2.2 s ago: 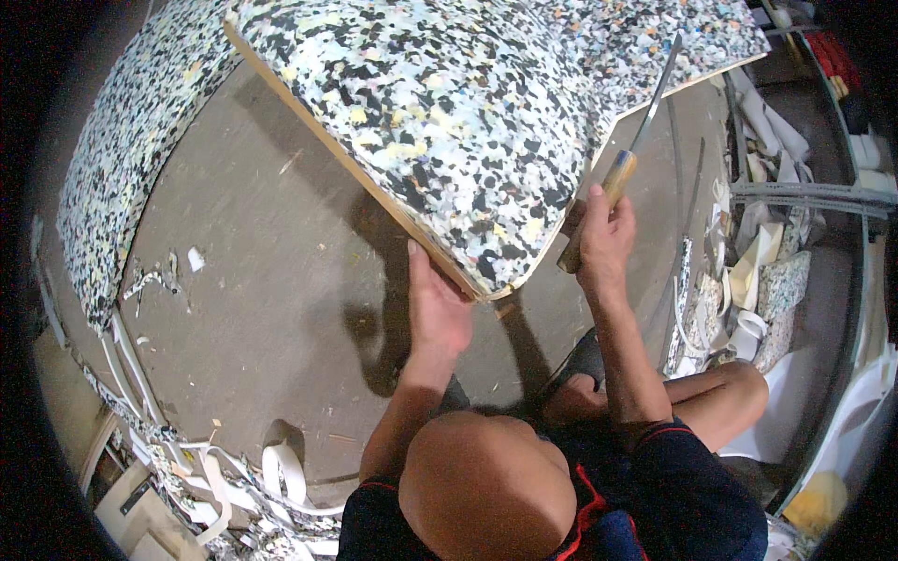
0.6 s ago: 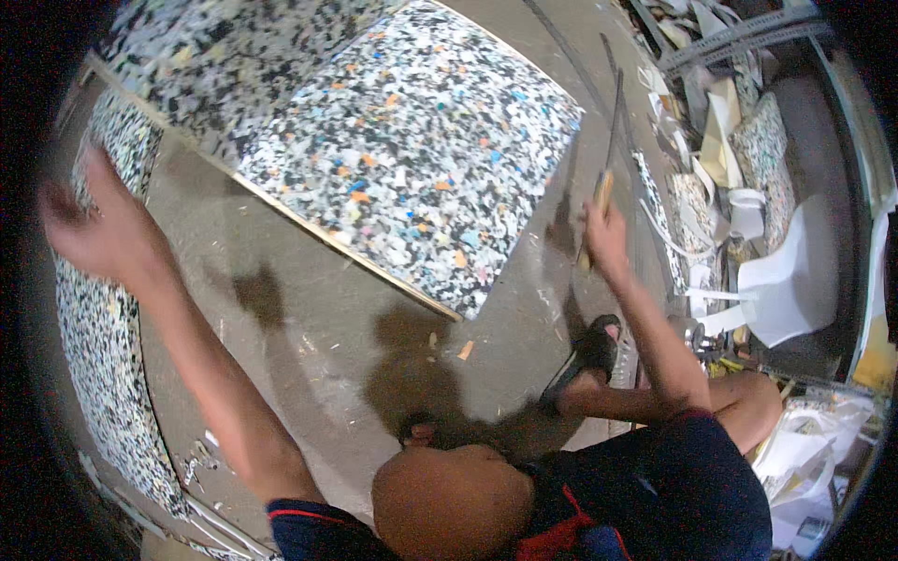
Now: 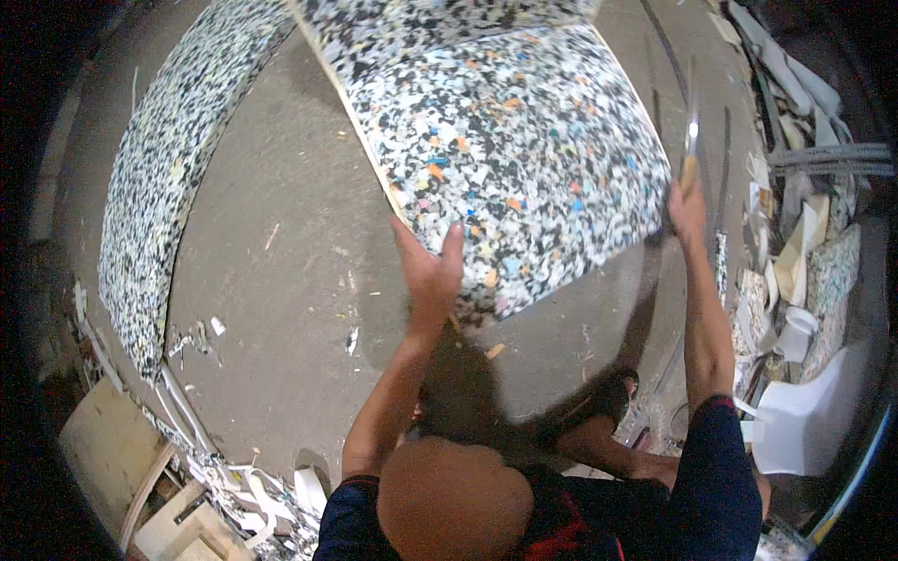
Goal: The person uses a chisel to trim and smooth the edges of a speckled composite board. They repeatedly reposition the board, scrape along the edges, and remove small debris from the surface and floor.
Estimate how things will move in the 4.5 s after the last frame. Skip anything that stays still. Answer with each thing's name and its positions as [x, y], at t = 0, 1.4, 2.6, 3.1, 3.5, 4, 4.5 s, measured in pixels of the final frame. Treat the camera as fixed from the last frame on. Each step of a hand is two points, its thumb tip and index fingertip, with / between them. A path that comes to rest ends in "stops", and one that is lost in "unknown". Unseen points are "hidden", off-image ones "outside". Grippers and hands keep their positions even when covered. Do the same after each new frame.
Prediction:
speckled foam-covered angled wooden board: [477, 91] [544, 86] [491, 53] stops
long knife with wooden handle: [690, 151] [520, 163] [270, 133] [269, 129] [261, 117] [248, 115] [258, 121]
left hand: [447, 222]/[408, 202] [358, 213]/[293, 187] [222, 121]/[231, 119] [223, 122]/[231, 118] [224, 122]/[231, 119] [225, 127]/[233, 125] [229, 132]/[236, 128]
right hand: [675, 181]/[686, 185] [532, 228]/[543, 206] [309, 188]/[308, 145] [307, 179]/[308, 140] [295, 161]/[301, 125] [279, 153]/[285, 119] [287, 154]/[294, 117]

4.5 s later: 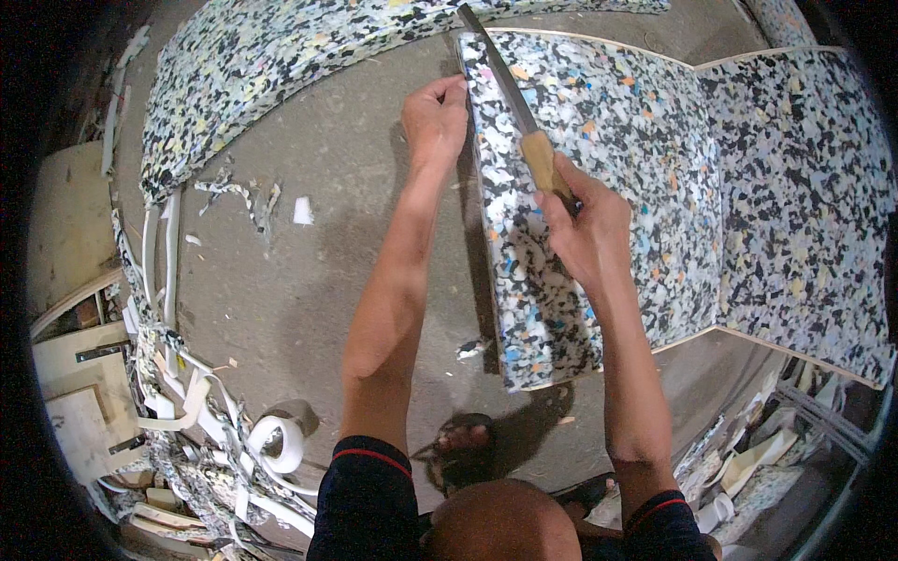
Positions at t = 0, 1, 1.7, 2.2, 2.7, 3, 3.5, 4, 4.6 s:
long knife with wooden handle: [529, 126] [537, 143] [519, 120] [524, 134] [531, 168] [523, 156] [525, 181] [529, 205] [547, 266]
left hand: [458, 85]/[460, 84] [459, 90]/[461, 91] [458, 110]/[462, 108] [460, 122]/[462, 118] [460, 139]/[462, 136] [462, 159]/[461, 156] [469, 179]/[464, 175] [470, 188]/[463, 184] [473, 215]/[466, 213]
right hand: [544, 191]/[560, 155] [555, 202]/[562, 166] [546, 184]/[550, 150] [547, 196]/[551, 162] [554, 234]/[559, 197] [544, 221]/[554, 184] [549, 248]/[558, 209] [556, 270]/[560, 232] [571, 322]/[573, 289]

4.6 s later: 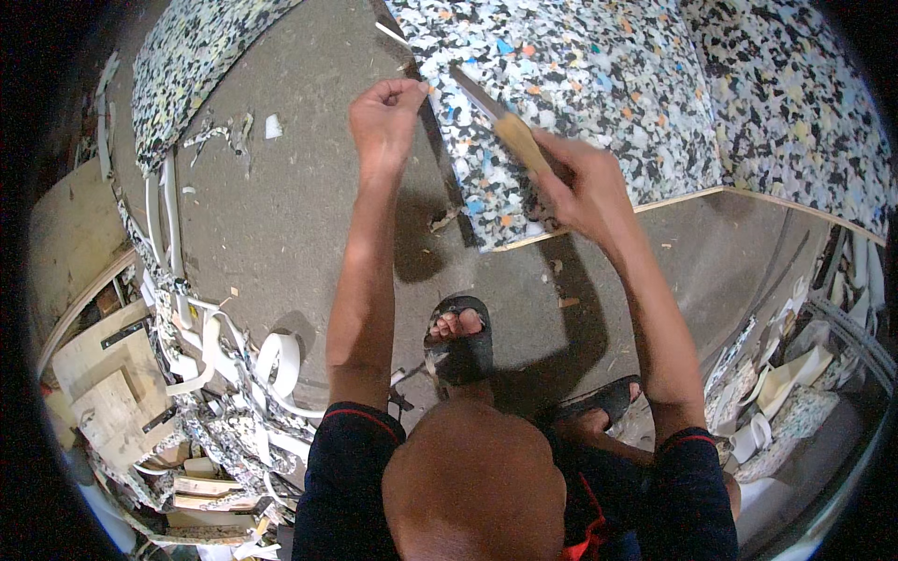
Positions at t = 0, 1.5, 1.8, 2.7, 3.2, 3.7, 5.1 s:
long knife with wooden handle: [498, 115] [534, 196] [511, 171] [512, 189] [514, 208] [518, 222] [509, 255]
left hand: [421, 87]/[417, 90] [429, 112]/[422, 111] [436, 124]/[427, 123] [442, 132]/[430, 127] [444, 138]/[430, 132] [444, 140]/[431, 133] [470, 209]/[458, 216]
right hand: [538, 170]/[534, 136] [566, 245]/[563, 205] [553, 228]/[548, 191] [555, 246]/[549, 208] [558, 265]/[553, 226] [561, 282]/[558, 243] [544, 317]/[547, 280]

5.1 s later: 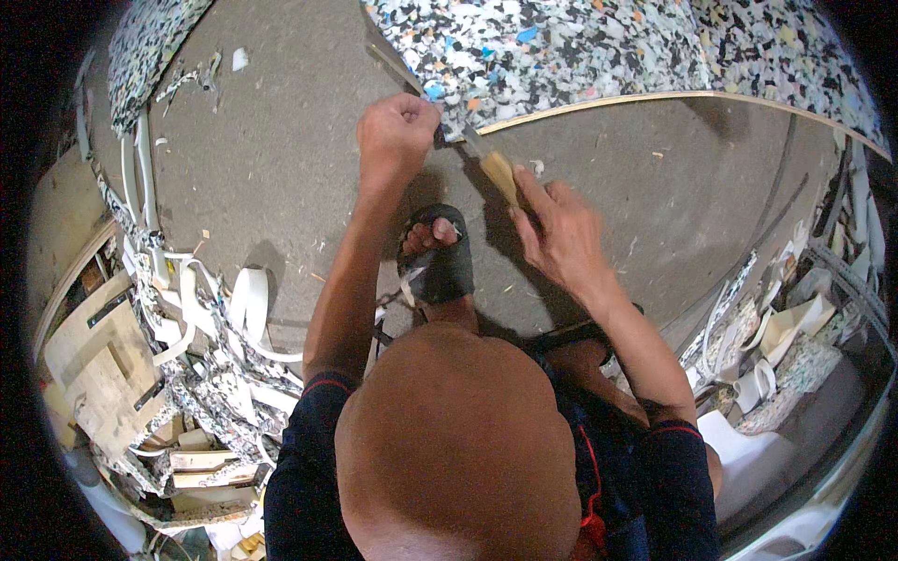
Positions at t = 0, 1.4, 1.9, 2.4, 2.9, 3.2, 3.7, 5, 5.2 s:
speckled foam-covered angled wooden board: [659, 39] outside outside outside stops
long knife with wooden handle: [481, 151] [632, 58] [609, 36] outside outside outside outside outside outside
left hand: [437, 107]/[426, 118] [417, 94]/[443, 103] [460, 105]/[494, 127] [380, 76]/[399, 87] [373, 68]/[393, 75] [369, 60]/[391, 69] [371, 63]/[391, 70] [366, 65]/[382, 69] [360, 66]/[376, 68]
right hand: [526, 220]/[525, 176] [623, 128]/[643, 103] [611, 117]/[631, 82] [470, 50]/[465, 3] [453, 27]/outside [430, 1]/outside [431, 1]/outside [425, 8]/outside [462, 49]/[460, 9]

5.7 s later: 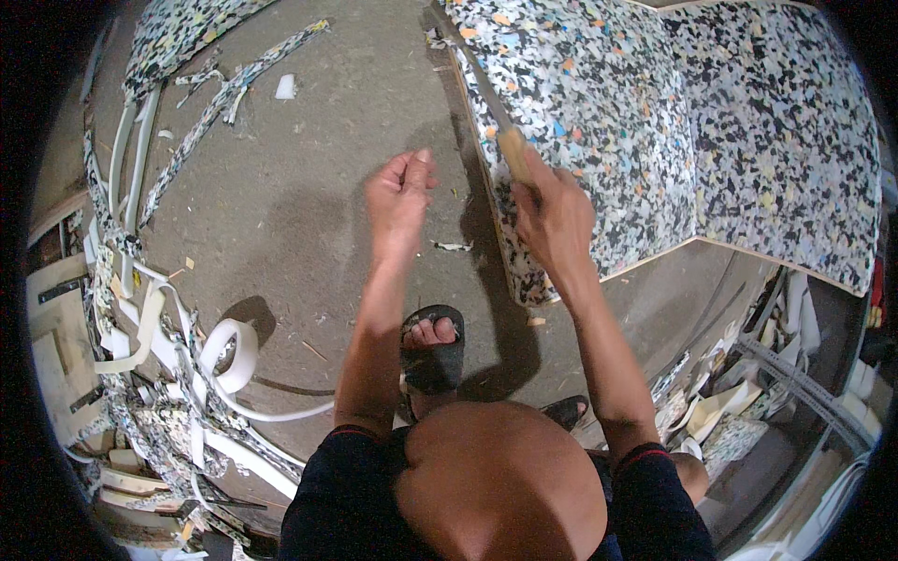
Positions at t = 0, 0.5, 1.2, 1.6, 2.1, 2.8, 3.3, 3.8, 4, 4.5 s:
long knife with wooden handle: [504, 123] [506, 142] [512, 181] [507, 184] [519, 214] [539, 279] [541, 293] [542, 297] [535, 290] [541, 307]
left hand: [423, 152]/[431, 156] [416, 154]/[424, 158] [431, 154]/[438, 155] [446, 161]/[449, 162] [454, 173]/[452, 174] [455, 177]/[451, 177] [463, 203]/[459, 201] [475, 220]/[467, 217] [492, 239]/[481, 237] [500, 264]/[491, 260]
right hand: [517, 185]/[524, 143] [521, 206]/[527, 167] [527, 244]/[535, 205] [526, 248]/[534, 210] [535, 271]/[540, 238] [552, 331]/[558, 298] [555, 346]/[562, 314] [555, 348]/[561, 316] [549, 341]/[554, 310] [559, 354]/[560, 324]

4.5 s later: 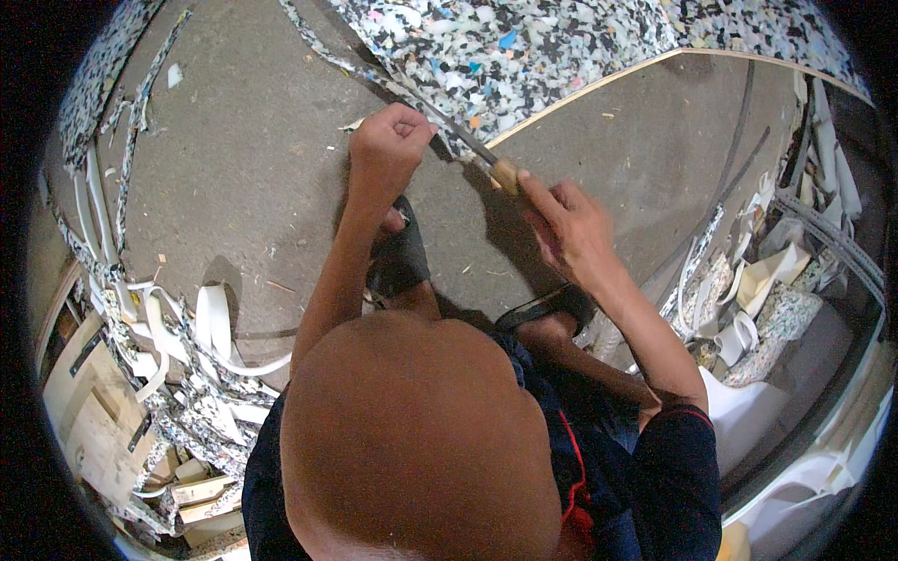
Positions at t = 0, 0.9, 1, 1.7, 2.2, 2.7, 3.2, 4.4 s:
speckled foam-covered angled wooden board: [645, 20] [645, 20] [645, 20] [645, 20] [645, 20] [645, 20] outside outside
long knife with wooden handle: [492, 160] [486, 171] [501, 189] [487, 177] [519, 190] [581, 54] [649, 18] hidden
left hand: [429, 127]/[420, 127] [426, 128]/[417, 128] [428, 129]/[417, 130] [435, 131]/[422, 132] [418, 129]/[406, 133] [381, 74]/[413, 92] [432, 73]/[458, 86] outside
right hand: [537, 215]/[522, 174] [525, 232]/[516, 186] [538, 248]/[528, 203] [535, 244]/[514, 199] [554, 258]/[551, 208] [570, 120]/[583, 99] [638, 82]/[643, 64] unknown

